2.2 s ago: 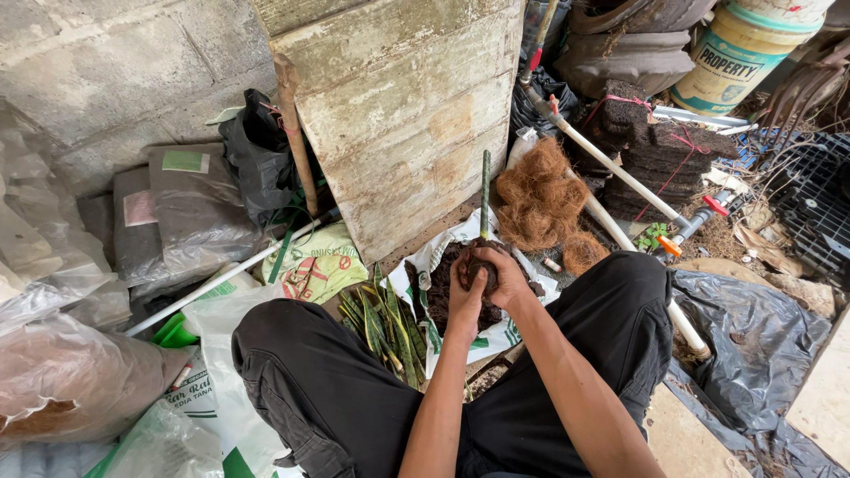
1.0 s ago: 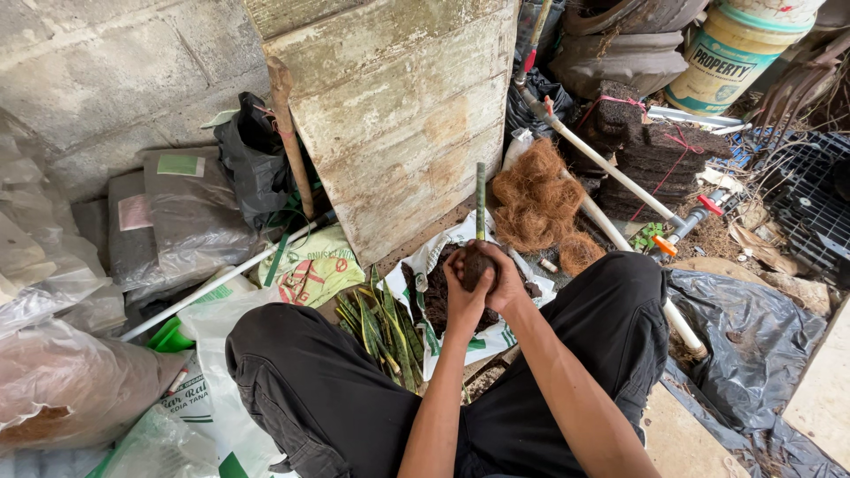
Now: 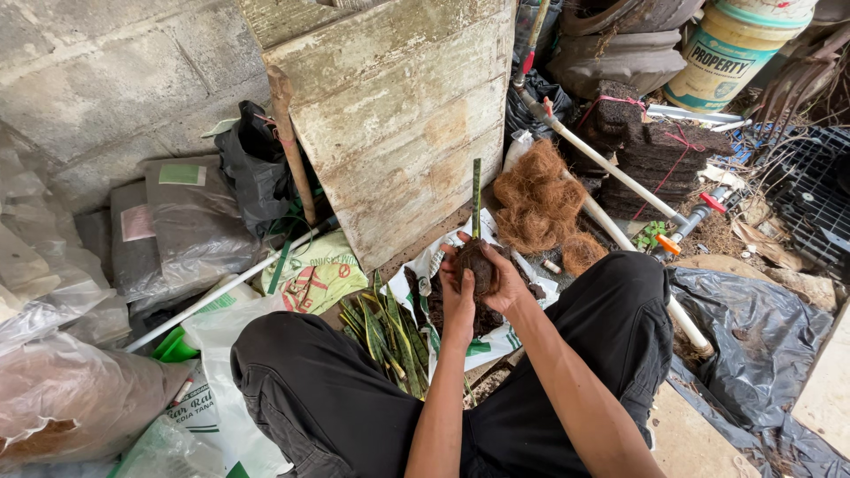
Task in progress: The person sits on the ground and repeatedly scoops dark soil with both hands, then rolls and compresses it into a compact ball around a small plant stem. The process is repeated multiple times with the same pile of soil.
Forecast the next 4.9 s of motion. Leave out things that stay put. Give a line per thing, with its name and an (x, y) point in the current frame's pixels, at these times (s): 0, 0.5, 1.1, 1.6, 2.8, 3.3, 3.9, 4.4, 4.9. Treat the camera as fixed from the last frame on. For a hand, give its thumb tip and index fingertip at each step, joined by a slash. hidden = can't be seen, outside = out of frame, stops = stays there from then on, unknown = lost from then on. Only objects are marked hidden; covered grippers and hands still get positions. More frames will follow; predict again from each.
right hand: (484, 243)/(461, 239) (481, 250)/(469, 254) (475, 249)/(460, 239) (469, 260)/(466, 253) (473, 250)/(454, 247) (470, 258)/(465, 252) (473, 252)/(464, 256) stops

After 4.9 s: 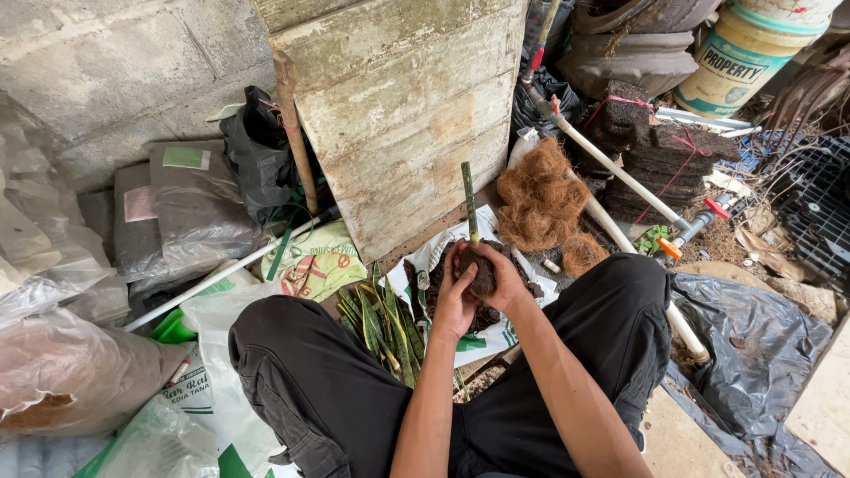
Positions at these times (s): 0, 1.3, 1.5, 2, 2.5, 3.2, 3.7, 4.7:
left hand: (472, 265)/(462, 242) (499, 276)/(470, 248) (466, 260)/(456, 249) (505, 283)/(476, 248) (495, 283)/(483, 259) (469, 275)/(468, 251) (494, 276)/(475, 249) (495, 281)/(474, 249)

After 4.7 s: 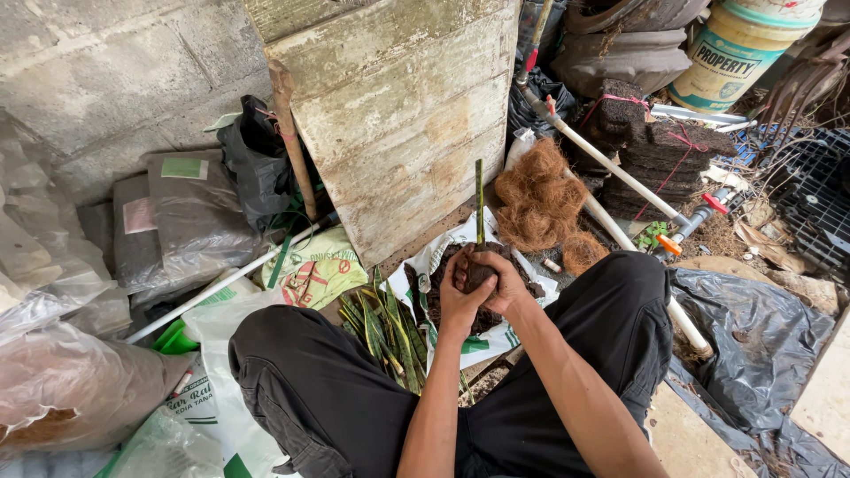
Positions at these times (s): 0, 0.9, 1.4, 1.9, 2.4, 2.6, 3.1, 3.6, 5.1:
left hand: (494, 283)/(472, 250) (499, 282)/(472, 248) (491, 281)/(461, 243) (459, 259)/(447, 248) (498, 281)/(470, 247) (494, 279)/(470, 248) (490, 281)/(465, 247) (451, 261)/(452, 250) (494, 281)/(468, 257)

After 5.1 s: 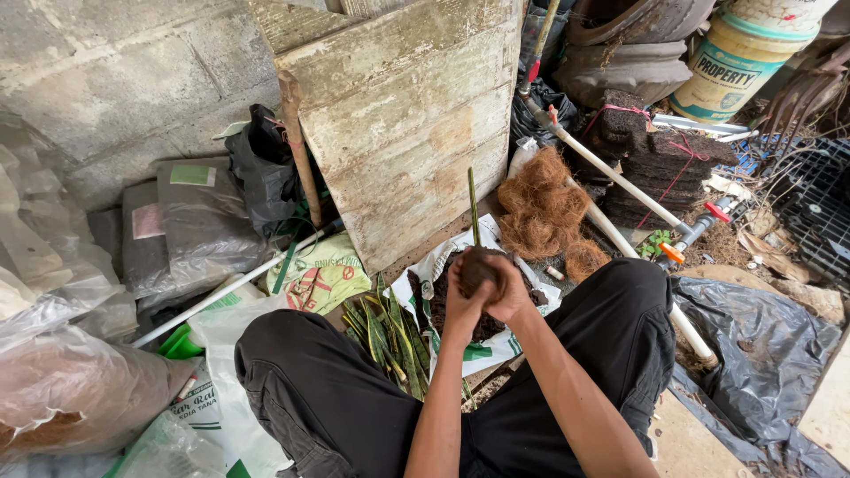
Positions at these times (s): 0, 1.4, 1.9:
left hand: (497, 286)/(470, 262) (460, 275)/(453, 261) (487, 285)/(472, 260)

